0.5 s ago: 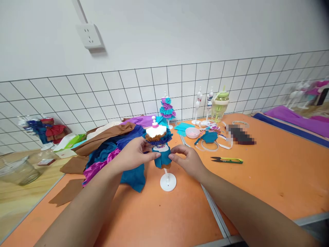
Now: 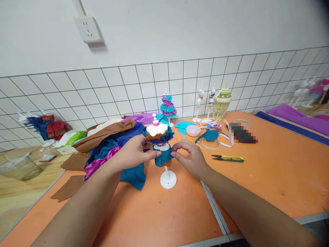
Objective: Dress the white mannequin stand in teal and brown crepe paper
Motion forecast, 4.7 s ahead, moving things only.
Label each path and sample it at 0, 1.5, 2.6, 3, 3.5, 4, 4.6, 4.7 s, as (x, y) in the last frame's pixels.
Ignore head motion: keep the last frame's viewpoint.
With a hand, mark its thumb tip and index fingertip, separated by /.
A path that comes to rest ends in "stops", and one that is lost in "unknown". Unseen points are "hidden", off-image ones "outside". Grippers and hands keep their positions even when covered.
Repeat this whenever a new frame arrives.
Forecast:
white mannequin stand with teal and brown paper dress: (162, 151) (163, 151) (169, 151) (168, 152) (175, 147) (173, 149) stops
left hand: (164, 155)/(164, 142) (164, 154)/(164, 143) (167, 161)/(169, 150) (166, 158)/(169, 151) (163, 148)/(163, 144) (166, 171)/(166, 131) (167, 153)/(169, 153) (165, 151)/(167, 148)
right hand: (172, 152)/(174, 154) (171, 155)/(169, 148) (174, 148)/(172, 143) (171, 153)/(172, 143) (171, 155)/(177, 136) (172, 153)/(180, 130) (171, 154)/(175, 140) (171, 153)/(175, 140)

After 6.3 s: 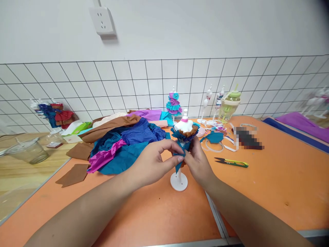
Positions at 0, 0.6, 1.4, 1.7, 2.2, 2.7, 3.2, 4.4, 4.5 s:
white mannequin stand with teal and brown paper dress: (182, 149) (187, 150) (177, 151) (173, 150) (172, 153) (172, 150) (172, 140) (157, 119) (158, 118)
left hand: (183, 157)/(183, 157) (175, 149)/(170, 147) (178, 148)/(174, 129) (172, 144)/(172, 128) (169, 145)/(171, 129) (171, 143)/(170, 128) (172, 127)/(169, 116) (154, 105)/(154, 104) (155, 105)/(155, 104)
right hand: (181, 150)/(182, 137) (179, 150)/(188, 132) unknown

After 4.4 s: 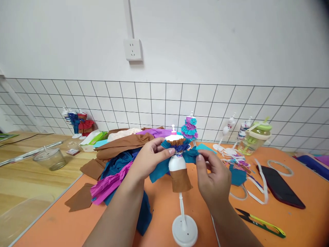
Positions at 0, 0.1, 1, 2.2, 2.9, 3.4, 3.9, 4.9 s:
white mannequin stand with teal and brown paper dress: (177, 165) (179, 164) (182, 164) (189, 163) (188, 162) (187, 163) (188, 163) (199, 156)
left hand: (177, 150)/(176, 143) (178, 150)/(176, 143) (183, 157)/(179, 146) (187, 166)/(179, 141) (183, 159)/(183, 158) (185, 156)/(188, 155) (187, 157)/(186, 151) (192, 165)/(201, 163)
right hand: (199, 158)/(195, 154) (202, 156)/(197, 153) (185, 170)/(180, 163) (188, 158)/(191, 149) (188, 157)/(196, 143) (187, 161)/(197, 139) (193, 156)/(201, 139) (201, 153)/(210, 135)

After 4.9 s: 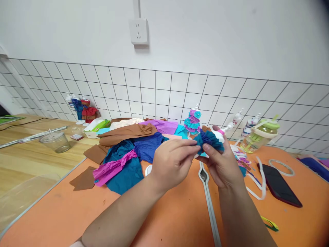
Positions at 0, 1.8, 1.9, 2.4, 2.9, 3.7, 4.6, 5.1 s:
white mannequin stand with teal and brown paper dress: (202, 147) (189, 144) (189, 146) (191, 149) (193, 150) (194, 153) (187, 144) (185, 147)
left hand: (194, 155)/(204, 153) (180, 133)/(194, 133) (178, 131)/(197, 134) (193, 142)/(194, 138) unknown
right hand: (204, 144)/(214, 127) (195, 145)/(198, 151) (194, 146)/(194, 151) (197, 145)/(199, 149) (202, 144)/(205, 148) (203, 142)/(207, 141) (202, 141)/(203, 139) (190, 164)/(195, 164)

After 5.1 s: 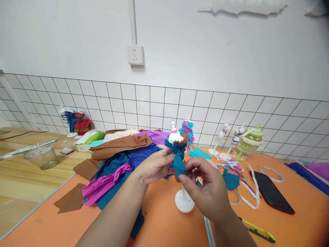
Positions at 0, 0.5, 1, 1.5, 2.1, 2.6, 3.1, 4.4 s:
white mannequin stand with teal and brown paper dress: (178, 159) (155, 174) (149, 214) (155, 228) (164, 213) (167, 193) (155, 188) (161, 196)
yellow and black thread snips: (257, 230) (257, 230) (246, 221) (181, 215) (184, 196) (194, 199) (181, 202) (182, 206)
left hand: (176, 155)/(182, 155) (157, 164)/(168, 171) (147, 184)/(164, 206) (154, 189)/(169, 228) (154, 195)/(166, 212) (174, 199)/(176, 193) (161, 190)/(158, 181) (167, 201)/(165, 193)
right hand: (182, 175)/(186, 176) (202, 189)/(201, 183) (253, 229)/(248, 225) (180, 224)/(173, 191) (175, 214)/(176, 207) (179, 197)/(178, 196) (183, 206)/(181, 203) (180, 208)/(181, 209)

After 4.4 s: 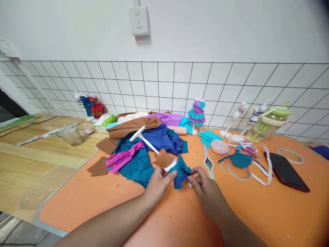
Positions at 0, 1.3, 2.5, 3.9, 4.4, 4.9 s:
white mannequin stand with teal and brown paper dress: (172, 167) (172, 169) (176, 173) (166, 167) (170, 173) (173, 174)
yellow and black thread snips: (191, 176) (189, 172) (192, 173) (200, 175) (216, 183) (216, 183)
teal crepe paper offcut: hidden (188, 161) (192, 167) (210, 203) hidden hidden
left hand: (178, 171)/(175, 165) (178, 172)/(174, 167) (179, 180)/(177, 167) (172, 171)/(171, 167) (180, 177)/(176, 168) (182, 179)/(180, 177)
right hand: (189, 177)/(190, 179) (191, 175)/(193, 180) (190, 176)/(191, 183) (201, 177)/(203, 175) (183, 185)/(184, 182) (186, 183)/(185, 185)

